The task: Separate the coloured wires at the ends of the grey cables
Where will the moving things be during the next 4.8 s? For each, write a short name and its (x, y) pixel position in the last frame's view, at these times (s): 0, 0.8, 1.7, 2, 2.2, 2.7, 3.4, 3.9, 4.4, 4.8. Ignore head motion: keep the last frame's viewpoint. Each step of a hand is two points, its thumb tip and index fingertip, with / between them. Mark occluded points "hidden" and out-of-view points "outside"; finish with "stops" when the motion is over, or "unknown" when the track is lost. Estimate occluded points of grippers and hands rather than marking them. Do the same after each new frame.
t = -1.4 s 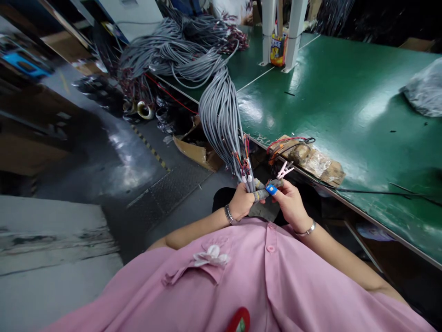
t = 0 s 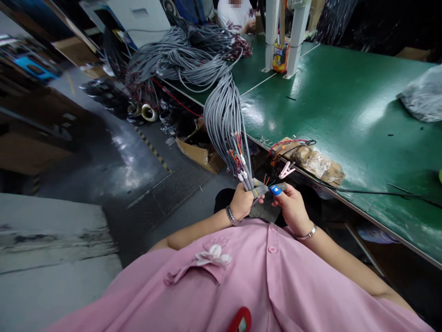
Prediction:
left hand: (268, 187)/(264, 191) (276, 188)/(271, 189) (276, 189)/(272, 190) (275, 190)/(271, 190) (276, 185)/(271, 188) (278, 185)/(272, 189) (274, 184)/(267, 188) (280, 183)/(273, 188) (273, 184)/(268, 188) (277, 181)/(271, 186)
right hand: (273, 188)/(274, 191) (299, 169)/(283, 175) (299, 166)/(284, 170) (295, 167)/(285, 172) stops

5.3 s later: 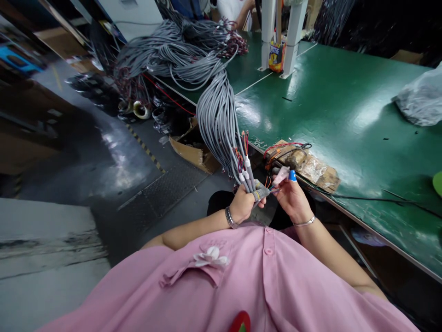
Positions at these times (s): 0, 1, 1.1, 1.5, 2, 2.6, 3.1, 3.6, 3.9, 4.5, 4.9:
left hand: (270, 190)/(264, 195) (272, 187)/(263, 194) (272, 188)/(263, 194) (269, 188)/(262, 195) (268, 201)/(262, 202) (263, 195)/(262, 198) (265, 202)/(262, 206) (256, 188)/(257, 192) (257, 188)/(257, 192) (260, 190)/(258, 194) (261, 192)/(259, 198)
right hand: (292, 171)/(281, 176) (287, 171)/(278, 174) (287, 171)/(279, 174) (295, 172)/(277, 176) (273, 192)/(271, 193) (274, 199)/(273, 191) (263, 193)/(264, 197) (263, 188)/(265, 190) (264, 187)/(262, 186) (263, 188)/(264, 191) (263, 187)/(262, 191)

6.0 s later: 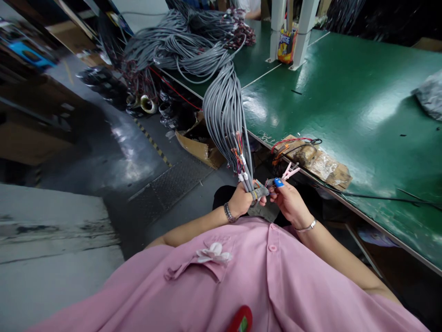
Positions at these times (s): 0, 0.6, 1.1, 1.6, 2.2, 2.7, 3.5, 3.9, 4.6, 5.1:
left hand: (268, 190)/(264, 194) (272, 193)/(267, 198) (273, 197)/(267, 200) (270, 189)/(265, 195) (284, 187)/(277, 191) (285, 189)/(277, 192) (284, 185)/(278, 191) (284, 187)/(277, 192) (283, 185)/(277, 190) (279, 188)/(274, 193)
right hand: (276, 181)/(273, 187) (270, 187)/(272, 191) (268, 187)/(271, 190) (280, 181)/(278, 187) (300, 166)/(286, 171) (305, 166)/(287, 170) (301, 167)/(287, 172) (304, 166)/(289, 172) (301, 166)/(286, 170) (307, 167)/(288, 171)

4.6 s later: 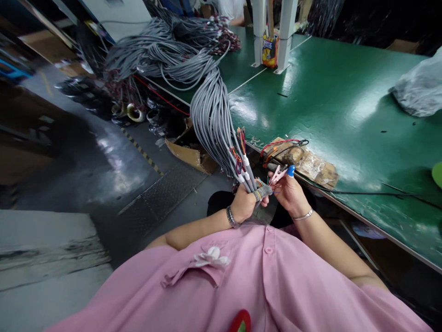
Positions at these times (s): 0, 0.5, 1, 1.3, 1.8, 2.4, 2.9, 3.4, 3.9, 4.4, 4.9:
left hand: (272, 188)/(267, 194) (268, 191)/(265, 196) (266, 184)/(265, 189) (268, 184)/(265, 190) (268, 185)/(265, 191) (268, 194)/(263, 198) (272, 204)/(265, 207) (267, 195)/(263, 202) (266, 199)/(261, 204) (263, 195)/(260, 200) (262, 193)/(261, 200)
right hand: (289, 168)/(276, 173) (295, 168)/(277, 173) (289, 170)/(281, 176) (287, 167)/(276, 173) (288, 168)/(277, 172) (283, 180)/(273, 187) (268, 195)/(269, 196) (273, 194)/(272, 195) (270, 187)/(271, 189) (264, 192)/(266, 194) (264, 192)/(265, 193)

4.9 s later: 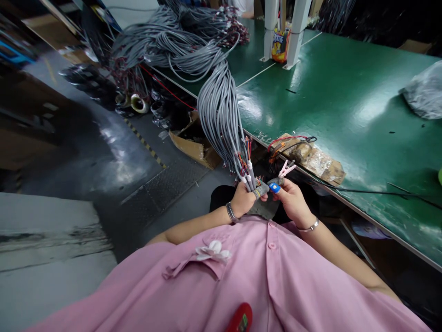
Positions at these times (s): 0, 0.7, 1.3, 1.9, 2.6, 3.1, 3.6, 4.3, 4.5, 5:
left hand: (270, 187)/(267, 193) (270, 186)/(266, 192) (269, 185)/(266, 191) (269, 186)/(267, 193) (271, 188)/(268, 193) (273, 181)/(271, 186) (281, 180)/(276, 188) (275, 181)/(272, 187) stops
right hand: (271, 186)/(272, 187) (272, 183)/(272, 186) (271, 181)/(273, 184) (270, 183)/(272, 175) (273, 182)/(277, 175) (298, 165)/(284, 170) (296, 163)/(284, 168) (296, 166)/(285, 170) (296, 165)/(284, 168) (302, 164)/(284, 169)

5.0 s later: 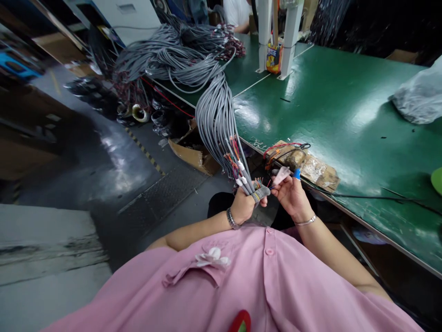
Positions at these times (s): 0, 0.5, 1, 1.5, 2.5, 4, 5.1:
bundle of grey cables with coloured wire ends: (218, 124) (218, 123) (218, 123) (217, 123) (216, 127) (214, 131) (205, 150)
left hand: (268, 188)/(266, 193) (270, 186)/(267, 191) (271, 188)/(266, 192) (268, 191)/(264, 193) (271, 200)/(263, 206) (264, 201)/(266, 195) (236, 216)/(241, 200)
right hand: (296, 170)/(279, 175) (293, 171)/(279, 176) (290, 169)/(281, 172) (297, 172)/(282, 177) (272, 189)/(272, 192) (286, 187)/(278, 189) (265, 208)/(257, 198)

